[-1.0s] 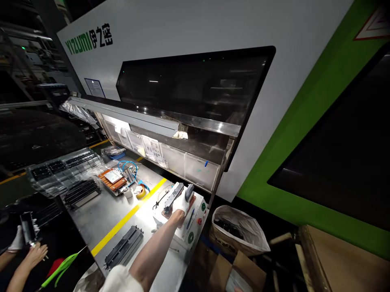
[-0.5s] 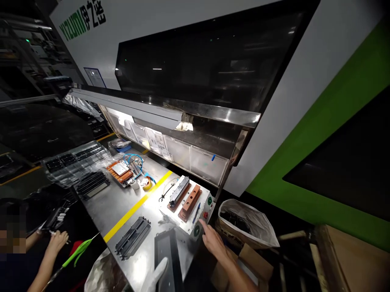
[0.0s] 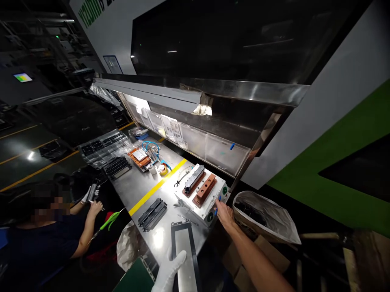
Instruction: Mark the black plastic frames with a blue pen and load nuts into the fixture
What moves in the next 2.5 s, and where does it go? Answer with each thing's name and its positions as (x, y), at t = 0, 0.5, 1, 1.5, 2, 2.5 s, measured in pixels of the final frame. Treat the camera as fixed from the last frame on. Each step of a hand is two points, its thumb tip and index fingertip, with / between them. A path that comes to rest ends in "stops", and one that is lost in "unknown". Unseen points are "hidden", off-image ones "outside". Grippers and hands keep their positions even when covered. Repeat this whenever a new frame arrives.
black plastic frame: (185, 259) (219, 256) (236, 272) (238, 273) (229, 258) (219, 224)
blue marker pen: (218, 206) (295, 255) (310, 261) (302, 253) (320, 290) outside
left hand: (184, 246)/(179, 239) (223, 247)/(224, 226) (243, 271)/(237, 238) (246, 278)/(245, 246) (236, 252)/(233, 227) (220, 218)/(217, 205)
right hand: (211, 205)/(214, 205) (274, 237)/(264, 238) (285, 240)/(275, 246) (274, 234)/(263, 234) (289, 254)/(278, 245) outside/(254, 289)

